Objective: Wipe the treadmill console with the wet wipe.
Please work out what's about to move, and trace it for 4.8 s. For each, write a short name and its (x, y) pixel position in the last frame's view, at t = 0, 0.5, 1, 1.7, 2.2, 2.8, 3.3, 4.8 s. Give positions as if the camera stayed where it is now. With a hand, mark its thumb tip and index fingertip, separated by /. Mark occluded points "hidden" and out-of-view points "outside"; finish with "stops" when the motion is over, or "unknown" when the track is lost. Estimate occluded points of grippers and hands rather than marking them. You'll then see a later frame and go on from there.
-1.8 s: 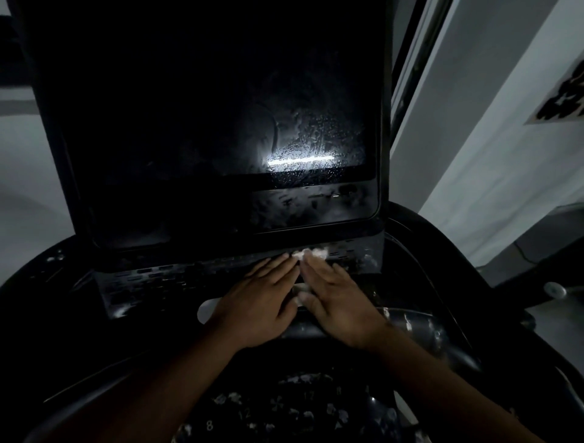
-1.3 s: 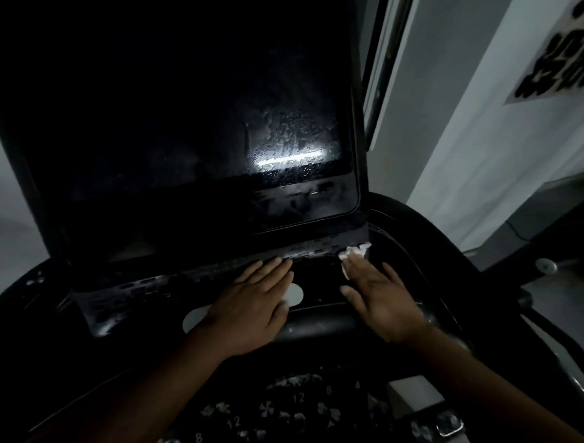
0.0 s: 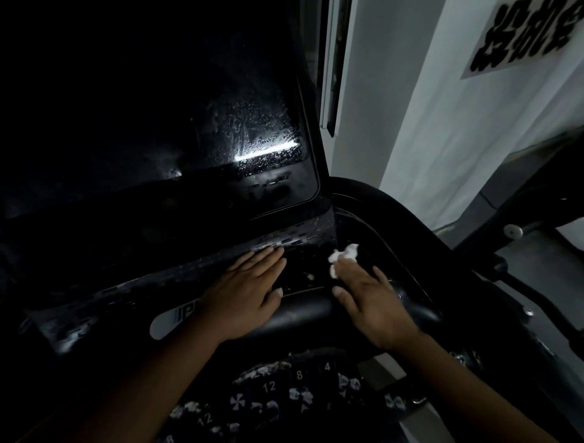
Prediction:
white wet wipe: (343, 256) (299, 272) (305, 268) (326, 291) (367, 283) (390, 299) (405, 270) (421, 331)
left hand: (281, 285)/(287, 249) (281, 289)/(285, 251) (281, 301)/(274, 252) (289, 322)/(280, 255) (325, 311)/(339, 276) (346, 306)/(355, 273) (346, 302)/(357, 267) (344, 299)/(346, 265)
right hand: (334, 290)/(330, 263) (304, 299)/(290, 284) (296, 296)/(289, 282) (332, 325)/(319, 295) (357, 324)/(352, 290) (363, 333)/(378, 293) (391, 285)/(392, 267) (402, 279)/(414, 318)

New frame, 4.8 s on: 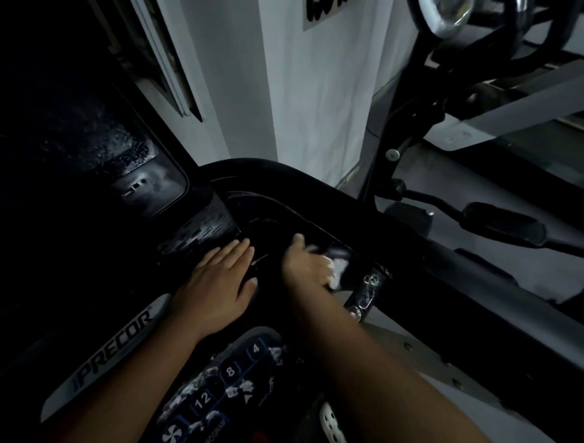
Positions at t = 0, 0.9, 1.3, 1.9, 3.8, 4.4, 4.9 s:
white wet wipe: (336, 271) (267, 248) (318, 237) (250, 252) (96, 393) (34, 438) outside
left hand: (253, 277)/(249, 244) (247, 276)/(249, 243) (248, 276)/(249, 244) (229, 293)/(213, 254) outside outside outside
right hand: (304, 234)/(329, 263) (253, 284)/(266, 252) (299, 262)/(308, 241) (280, 286)/(249, 263) (142, 376)/(101, 396) (77, 424)/(41, 436) outside

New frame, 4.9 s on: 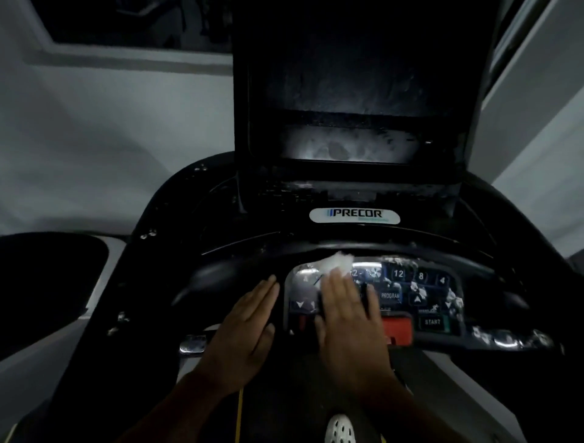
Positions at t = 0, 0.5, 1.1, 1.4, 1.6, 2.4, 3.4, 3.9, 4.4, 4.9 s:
white wet wipe: (334, 265) (300, 286) (327, 248) (347, 245) (329, 266) (360, 264) (381, 244) (357, 261) (373, 263) (412, 269)
left hand: (272, 320)/(275, 283) (272, 341)/(277, 289) (294, 303)/(299, 265) (297, 305)/(302, 264) (296, 303)/(303, 263) (302, 312)/(307, 273) (337, 296)/(345, 262) (336, 297)/(345, 261) (338, 299)/(345, 262) (352, 302)/(355, 263)
right hand: (314, 317)/(323, 277) (286, 354)/(293, 306) (302, 293)/(317, 260) (318, 287)/(336, 251) (332, 326)/(325, 282) (316, 301)/(345, 275) (354, 294)/(364, 254) (364, 258)/(362, 262) (379, 276)/(376, 267) (403, 303)/(409, 275)

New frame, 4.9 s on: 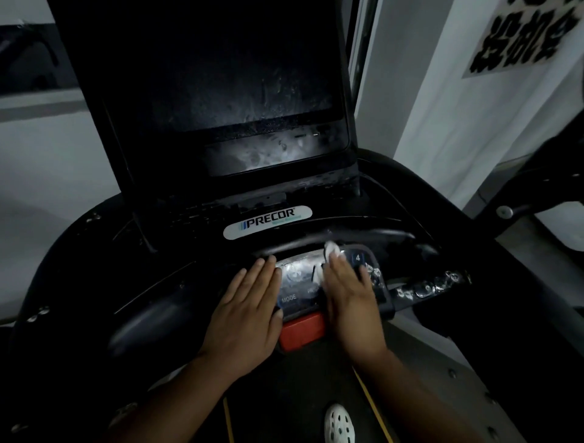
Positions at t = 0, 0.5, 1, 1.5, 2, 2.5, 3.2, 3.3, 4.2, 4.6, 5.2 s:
white wet wipe: (328, 256) (335, 266) (351, 277) (326, 239) (374, 269) (361, 281) (321, 279) (327, 250) (236, 339) (287, 288) (270, 303)
left hand: (278, 308)/(273, 269) (314, 309)/(313, 270) (313, 310)/(312, 271) (313, 306)/(313, 271) (335, 313)/(333, 275) (338, 313)/(335, 278) (274, 336)/(273, 297) (266, 342)/(265, 303) (210, 367)/(212, 325) (224, 354)/(222, 310) (246, 341)/(248, 302)
right hand: (330, 290)/(327, 262) (340, 287)/(339, 263) (337, 313)/(351, 282) (316, 278)/(323, 247) (361, 299)/(376, 274) (353, 317)/(360, 285) (314, 319)/(319, 285) (309, 286)/(326, 256) (252, 404)/(243, 353) (298, 299)/(290, 301) (275, 317)/(271, 307)

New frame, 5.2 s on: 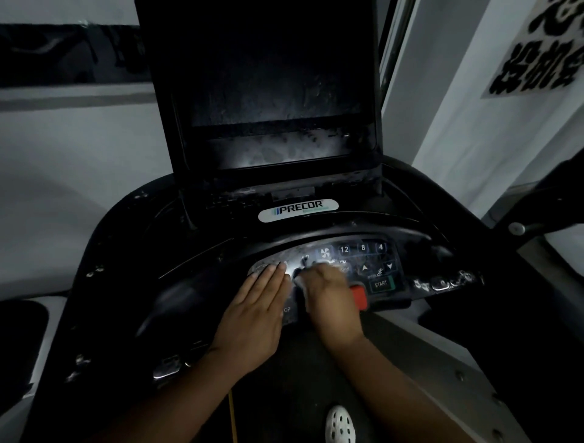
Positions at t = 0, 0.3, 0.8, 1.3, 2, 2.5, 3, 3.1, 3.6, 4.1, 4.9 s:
white wet wipe: (300, 279) (322, 239) (342, 266) (379, 279) (430, 267) (437, 264) (449, 275) (454, 265) (470, 272) (458, 261) (465, 268)
left hand: (279, 309)/(281, 276) (281, 310)/(284, 276) (289, 308)/(300, 273) (366, 314)/(355, 282) (411, 323)/(406, 286) (408, 321)/(406, 286) (408, 329)/(413, 288) (412, 329)/(416, 288) (430, 315)/(438, 274) (426, 318)/(433, 277) (420, 328)/(427, 283)
right hand: (304, 293)/(301, 283) (314, 272)/(307, 252) (343, 270)/(339, 265) (374, 318)/(369, 289) (422, 321)/(420, 282) (436, 311)/(427, 275) (448, 322)/(441, 284) (442, 311)/(442, 273) (461, 316)/(463, 279) (455, 303)/(458, 263) (469, 281)/(463, 270)

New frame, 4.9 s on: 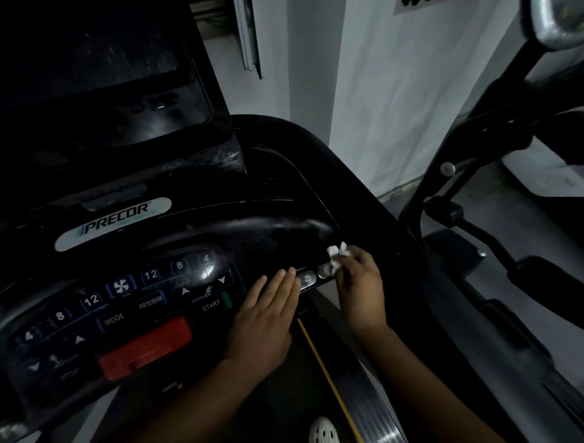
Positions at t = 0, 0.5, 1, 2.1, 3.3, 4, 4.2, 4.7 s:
white wet wipe: (338, 254) (305, 283) (292, 271) outside outside outside outside outside
left hand: (281, 340)/(288, 283) (274, 343)/(277, 287) (262, 351)/(258, 291) outside outside outside outside outside
right hand: (341, 269)/(335, 257) (309, 306)/(301, 292) (301, 281)/(289, 257) outside outside outside outside outside

